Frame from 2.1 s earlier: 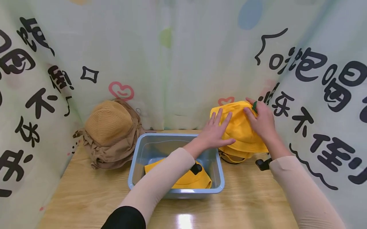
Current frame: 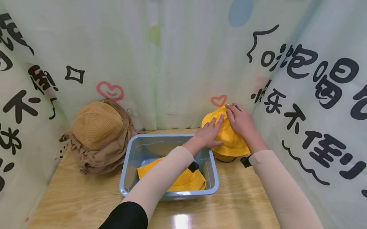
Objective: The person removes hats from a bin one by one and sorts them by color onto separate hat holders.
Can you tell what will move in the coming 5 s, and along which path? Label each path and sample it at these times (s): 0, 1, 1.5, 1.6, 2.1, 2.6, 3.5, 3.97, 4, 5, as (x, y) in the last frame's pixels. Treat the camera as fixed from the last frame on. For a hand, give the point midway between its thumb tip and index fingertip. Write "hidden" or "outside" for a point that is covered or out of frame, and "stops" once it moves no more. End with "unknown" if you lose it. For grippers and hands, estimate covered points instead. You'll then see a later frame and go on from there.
left hand: (227, 128) (234, 133) (233, 135) (232, 133) (211, 126) (187, 137) (145, 170) (147, 180) (147, 180) unknown
right hand: (230, 108) (238, 124) (238, 128) (239, 126) (236, 117) (232, 116) (194, 127) (183, 138) (183, 138) (174, 151)

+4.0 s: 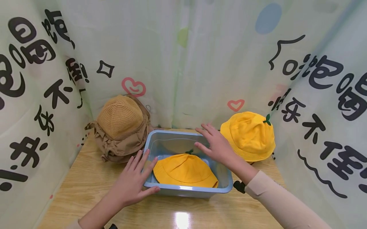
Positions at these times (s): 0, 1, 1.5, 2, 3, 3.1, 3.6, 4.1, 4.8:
right hand: (200, 136) (191, 148) (190, 153) (195, 159) (193, 159) (193, 158) (191, 158) (192, 162) (194, 148)

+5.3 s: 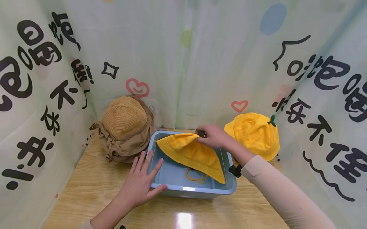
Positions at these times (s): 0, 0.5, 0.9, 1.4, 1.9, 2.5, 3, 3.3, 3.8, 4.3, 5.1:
yellow bucket hat with green sprout: (192, 153) (194, 144) (198, 137) (214, 128) (232, 122) (254, 114) (275, 112) (284, 116) (304, 117) (297, 112) (288, 105)
right hand: (201, 139) (205, 130) (212, 123) (224, 111) (244, 101) (277, 91) (301, 90) (310, 92) (331, 91) unknown

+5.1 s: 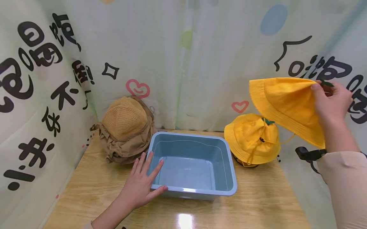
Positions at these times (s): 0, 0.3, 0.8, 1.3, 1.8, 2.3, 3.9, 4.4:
yellow bucket hat with green sprout: (290, 106) (285, 109) (286, 111) (279, 109) (276, 111) (274, 103) hidden (260, 118)
right hand: (316, 83) (306, 86) (312, 88) (304, 89) (300, 88) (303, 85) unknown

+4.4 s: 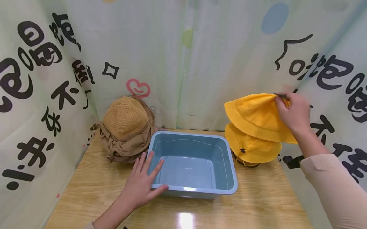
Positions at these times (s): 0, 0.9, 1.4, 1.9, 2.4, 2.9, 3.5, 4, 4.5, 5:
yellow bucket hat with green sprout: (260, 118) (253, 130) (252, 130) (252, 131) (253, 131) (251, 131) (250, 133) stops
right hand: (279, 97) (267, 114) (276, 121) (272, 125) (270, 126) (264, 130) (264, 129) (264, 111) (268, 118) (270, 129)

